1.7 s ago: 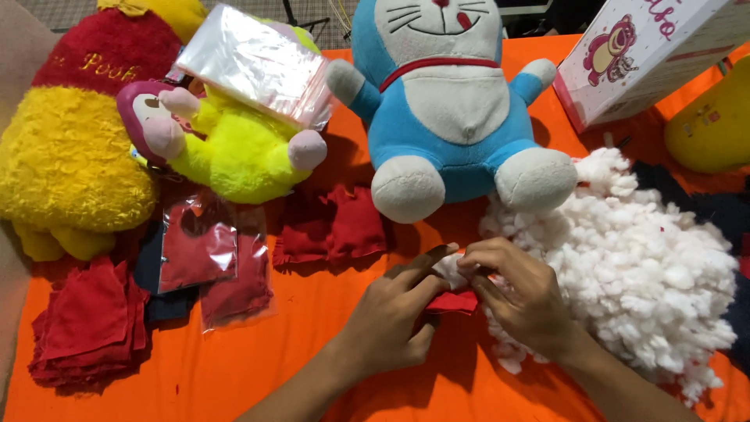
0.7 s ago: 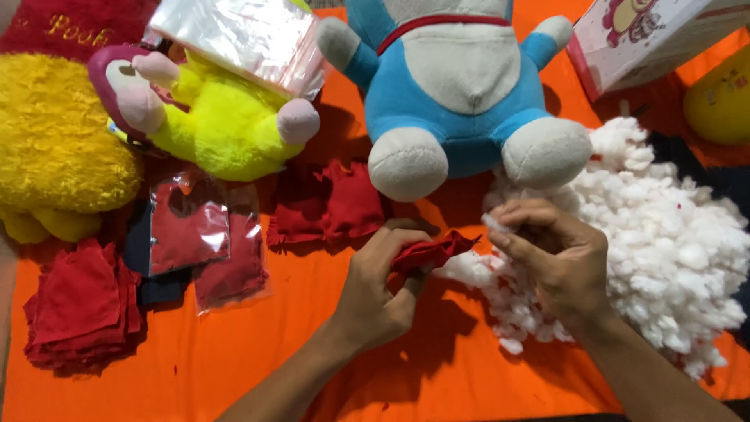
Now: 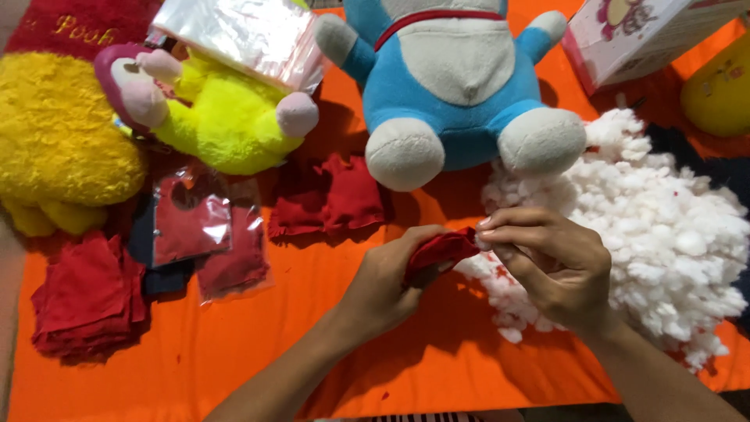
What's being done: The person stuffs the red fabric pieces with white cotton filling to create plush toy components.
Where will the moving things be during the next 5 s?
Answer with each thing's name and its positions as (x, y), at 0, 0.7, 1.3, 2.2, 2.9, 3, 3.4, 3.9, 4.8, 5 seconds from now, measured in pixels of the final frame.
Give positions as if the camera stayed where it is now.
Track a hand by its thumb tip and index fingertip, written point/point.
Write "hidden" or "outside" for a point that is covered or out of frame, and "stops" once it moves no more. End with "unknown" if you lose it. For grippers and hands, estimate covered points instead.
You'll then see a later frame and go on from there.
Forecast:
red fabric pouch: (438, 252) (440, 264) (441, 266) (441, 265) (447, 276) (448, 281) (447, 261) stops
white cotton tuft: (482, 237) (475, 253) hidden hidden hidden hidden hidden hidden hidden hidden
left hand: (439, 266)/(448, 235) (439, 278)/(454, 243) (442, 280)/(453, 246) (450, 284)/(453, 242) (449, 286)/(456, 256) (450, 290)/(458, 271) (430, 273)/(438, 242) (442, 281)/(446, 252) (442, 269)/(450, 249) (440, 271)/(450, 250)
right hand: (495, 245)/(485, 235) (478, 258)/(475, 242) (465, 279)/(461, 259) (470, 282)/(458, 253) (476, 291)/(442, 275) (471, 295)/(459, 298) (480, 268)/(475, 269) (462, 286)/(469, 274) (445, 284)/(467, 272) (451, 277)/(466, 277)

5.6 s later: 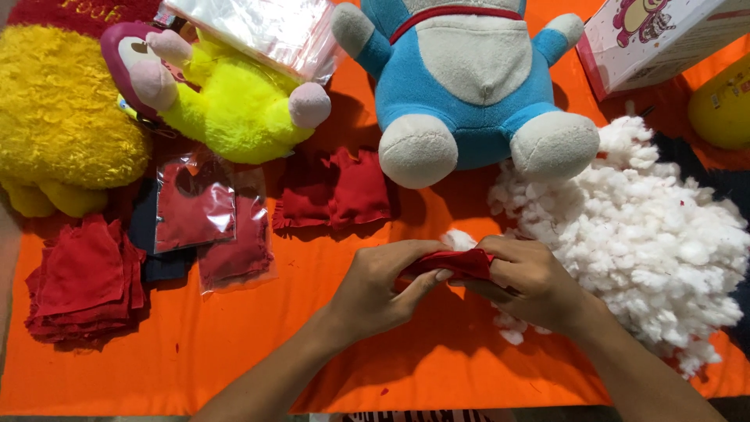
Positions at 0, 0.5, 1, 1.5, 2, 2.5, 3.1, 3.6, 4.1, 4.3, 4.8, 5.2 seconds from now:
red fabric pouch: (451, 264) (448, 259) (448, 262) (451, 264) (453, 264) (451, 269) (454, 269) (457, 273) (448, 274) (448, 269) (450, 271) (443, 276)
left hand: (441, 269)/(451, 249) (439, 263)/(449, 244) (441, 265)/(451, 248) (442, 265)/(450, 251) (441, 269)/(450, 249) (442, 268)/(452, 251) (447, 280)/(451, 253) (449, 285)/(453, 252) (442, 288)/(448, 255) (442, 287)/(445, 251) (449, 290)/(450, 253) (440, 294)/(451, 265)
right hand: (443, 276)/(497, 286) (458, 281)/(476, 276) (458, 288)/(469, 275) (456, 290)/(468, 283) (453, 285)/(478, 283) (450, 289)/(455, 287) (464, 301)/(457, 277) (455, 306)/(449, 296) (456, 307)/(448, 294) (466, 301)/(474, 271) (459, 305)/(469, 272) (463, 293)/(472, 278)

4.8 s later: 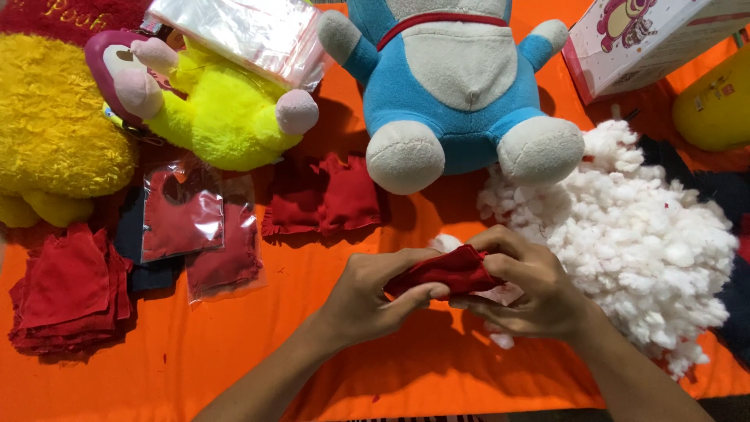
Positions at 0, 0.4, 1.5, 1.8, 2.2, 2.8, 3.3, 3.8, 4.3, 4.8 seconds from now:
red fabric pouch: (445, 272) (438, 277) (431, 287) (434, 283) stops
left hand: (444, 291)/(445, 254) (436, 295)/(447, 266) (419, 299)/(435, 275) (426, 300)/(436, 274) (423, 296)/(434, 275) (426, 292)/(434, 271) (425, 289)/(434, 272) (425, 290)/(432, 273) stops
right hand: (454, 305)/(464, 273) (459, 294)/(467, 279) (449, 268)/(446, 250) (460, 268)/(446, 251) (454, 278)/(449, 262) (448, 280)/(442, 259) (462, 269)/(452, 264) (469, 260)/(470, 250) (470, 257)/(475, 247) (472, 259)/(462, 250)

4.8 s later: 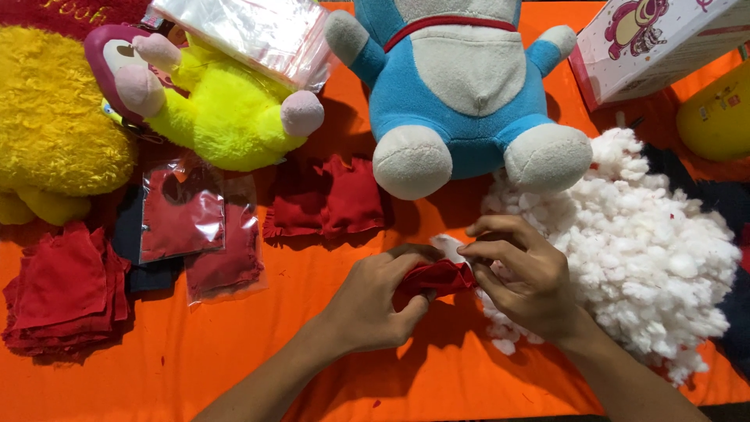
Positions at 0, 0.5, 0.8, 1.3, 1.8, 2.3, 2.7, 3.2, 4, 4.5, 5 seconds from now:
red fabric pouch: (434, 279) (435, 277) (428, 268) (424, 262) (425, 269) (427, 276) (427, 278) (426, 276) (425, 276) (430, 272) (429, 280)
white cotton tuft: (464, 253) (459, 252) (468, 251) (477, 256) (481, 256) (465, 267) hidden hidden hidden hidden hidden
left hand: (427, 295)/(438, 269) (429, 294)/(439, 270) (423, 284)/(431, 268) (418, 280)/(427, 257) (415, 283)/(432, 264) (427, 291)/(434, 265) (432, 293)/(438, 265) (433, 289)/(435, 266) (434, 288)/(436, 268) (433, 285)/(438, 264) (433, 293)/(444, 268)
right hand: (475, 259)/(466, 249) (474, 263)/(462, 247) (476, 258)/(470, 243) (484, 256)/(480, 245) (488, 243)/(485, 238) (469, 268)/(466, 262) (463, 273)/(459, 265) (474, 282)/(464, 259) (457, 291)/(464, 266) (472, 278)/(469, 240) (465, 294)/(441, 282)

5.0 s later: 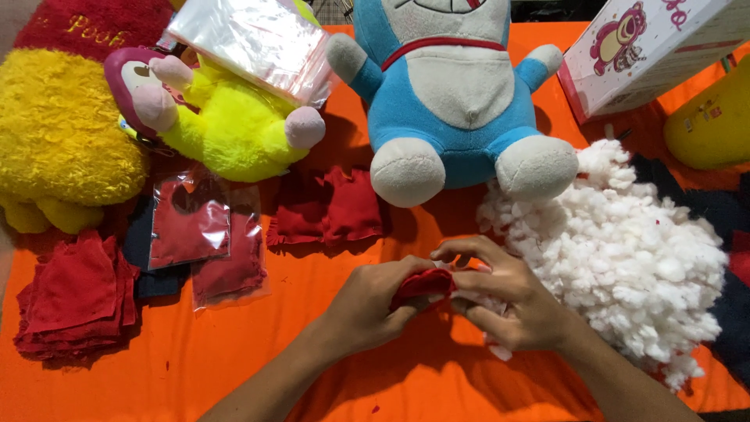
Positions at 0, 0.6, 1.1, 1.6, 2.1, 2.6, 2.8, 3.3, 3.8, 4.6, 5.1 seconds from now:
red fabric pouch: (424, 285) (433, 289) (433, 294) (436, 297) (434, 283) (436, 284) (433, 283) (436, 289) (437, 290) (439, 286) (425, 259)
left hand: (429, 298)/(438, 273) (427, 298)/(448, 268) (445, 318)/(436, 276) (436, 324)/(411, 293) (434, 300)/(436, 267) (428, 295)/(442, 262) (426, 295)/(443, 266) (426, 299)/(440, 269) (427, 301)/(445, 274) (432, 296)/(446, 265) (420, 274)/(423, 258)
right hand: (459, 298)/(436, 286) (448, 311)/(423, 287) (438, 317)/(457, 319) (437, 319)/(462, 323) (453, 302)/(460, 275) (458, 291)/(452, 280) (459, 298)/(466, 287) (455, 310)/(462, 298) (453, 309)/(457, 300) (455, 294)/(457, 281) (454, 285)/(450, 254)

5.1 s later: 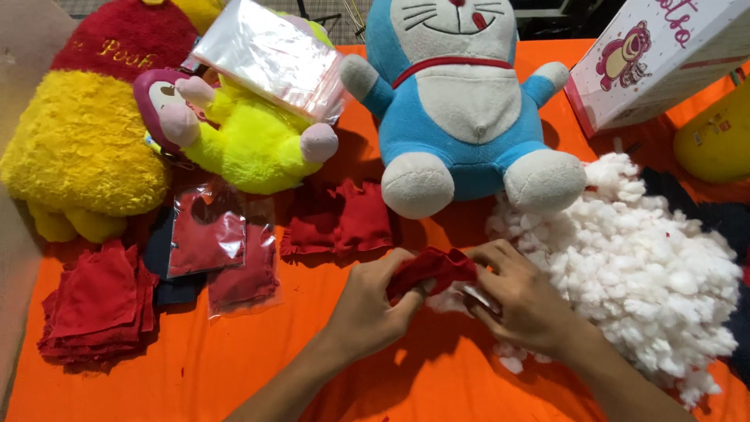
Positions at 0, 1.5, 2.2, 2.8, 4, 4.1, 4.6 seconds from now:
red fabric pouch: (431, 270) (432, 305) (434, 304) (436, 307) (434, 286) stops
white cotton tuft: hidden hidden hidden (456, 284) (471, 272) (471, 280) hidden
left hand: (426, 284)/(429, 268) (434, 316)/(429, 317) (435, 315)/(433, 317) (434, 317)/(435, 315) (431, 304)/(440, 264) (432, 309)/(441, 266) (433, 307)/(442, 270)
right hand: (460, 296)/(456, 265) (451, 296)/(446, 280) (456, 297)/(448, 288) (468, 292)/(467, 280) (480, 281)/(471, 268) (473, 289)/(485, 262) (443, 310)/(432, 285)

